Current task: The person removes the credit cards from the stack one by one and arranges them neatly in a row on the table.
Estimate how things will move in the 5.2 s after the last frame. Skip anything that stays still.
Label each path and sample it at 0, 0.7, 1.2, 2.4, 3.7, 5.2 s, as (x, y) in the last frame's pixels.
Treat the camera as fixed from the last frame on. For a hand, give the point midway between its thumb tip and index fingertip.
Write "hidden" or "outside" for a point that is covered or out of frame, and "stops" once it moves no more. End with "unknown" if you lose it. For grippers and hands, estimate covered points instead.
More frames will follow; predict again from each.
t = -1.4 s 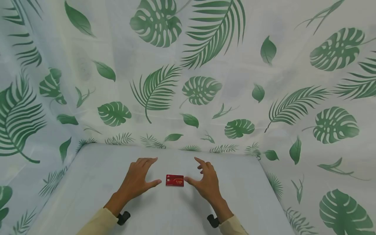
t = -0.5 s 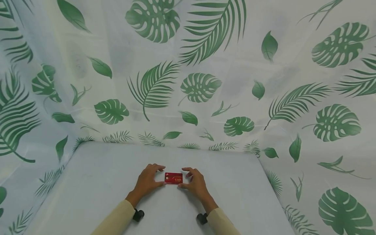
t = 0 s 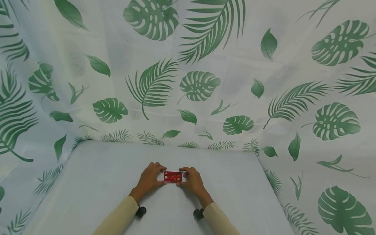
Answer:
red VIP card: (173, 177) (171, 176) (161, 177) (123, 189) (109, 194) (109, 194)
left hand: (173, 175) (171, 174) (161, 176) (122, 186) (109, 193) (155, 175)
right hand: (185, 176) (183, 175) (173, 177) (137, 188) (124, 193) (173, 176)

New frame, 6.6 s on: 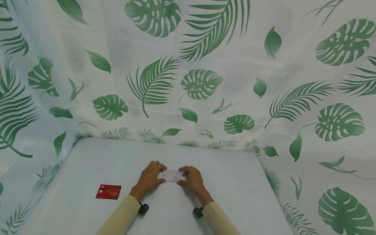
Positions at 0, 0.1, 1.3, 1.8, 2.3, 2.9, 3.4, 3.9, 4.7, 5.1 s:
pale pink floral card: (172, 176) (172, 176) (167, 175) (163, 176) (160, 178) (155, 181) (151, 183) (147, 186) (142, 190) (139, 193)
left hand: (173, 174) (173, 174) (167, 173) (164, 175) (160, 178) (155, 181) (151, 183) (147, 185) (142, 189) (139, 191)
right hand: (185, 175) (185, 175) (180, 175) (177, 176) (173, 178) (168, 181) (164, 183) (161, 185) (156, 189) (153, 191)

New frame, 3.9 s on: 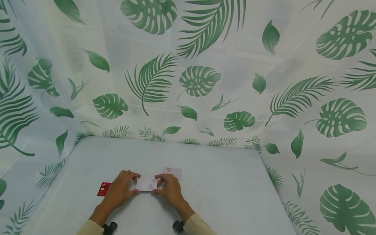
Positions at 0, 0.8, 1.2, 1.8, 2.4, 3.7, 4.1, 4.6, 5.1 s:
pale pink floral card: (147, 184) (142, 188) (139, 190) (136, 191) (136, 191) (140, 192) stops
left hand: (147, 183) (142, 187) (139, 189) (136, 190) (135, 190) (140, 186) (144, 184) (150, 180) (155, 178)
right hand: (161, 183) (157, 187) (154, 189) (151, 191) (150, 191) (154, 187) (158, 184) (163, 182) (167, 180)

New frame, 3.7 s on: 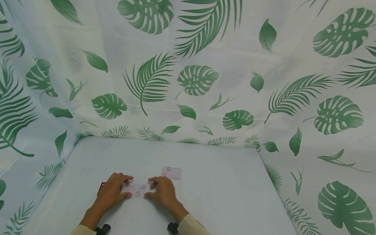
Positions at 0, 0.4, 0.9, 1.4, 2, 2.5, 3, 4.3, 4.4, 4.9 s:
left hand: (139, 186) (143, 183) (149, 180) (154, 178) (159, 175) (162, 174) (165, 172) (170, 171) stops
right hand: (153, 186) (158, 183) (162, 181) (167, 179) (171, 177) (174, 176) (179, 174) (184, 173) stops

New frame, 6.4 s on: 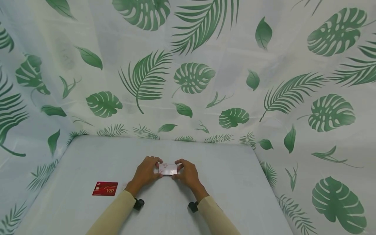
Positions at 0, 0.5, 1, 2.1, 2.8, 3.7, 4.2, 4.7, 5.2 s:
pale pink floral card: (168, 169) (168, 169) (167, 170) (164, 174) (161, 175) (159, 181) (159, 183) (158, 186) (158, 188)
left hand: (169, 168) (168, 169) (168, 169) (164, 173) (162, 175) (160, 180) (159, 183) (159, 186) (159, 187)
right hand: (180, 169) (181, 169) (180, 169) (177, 173) (175, 175) (173, 180) (173, 183) (173, 185) (173, 187)

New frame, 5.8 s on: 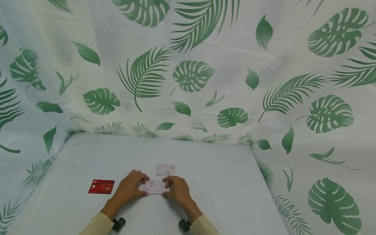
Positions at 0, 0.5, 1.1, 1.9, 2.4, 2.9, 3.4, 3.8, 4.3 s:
left hand: (156, 187) (156, 187) (155, 187) (158, 181) (159, 177) (161, 174) (163, 171) (164, 170) (165, 169)
right hand: (170, 187) (170, 187) (170, 187) (173, 182) (174, 179) (177, 176) (178, 173) (179, 172) (180, 170)

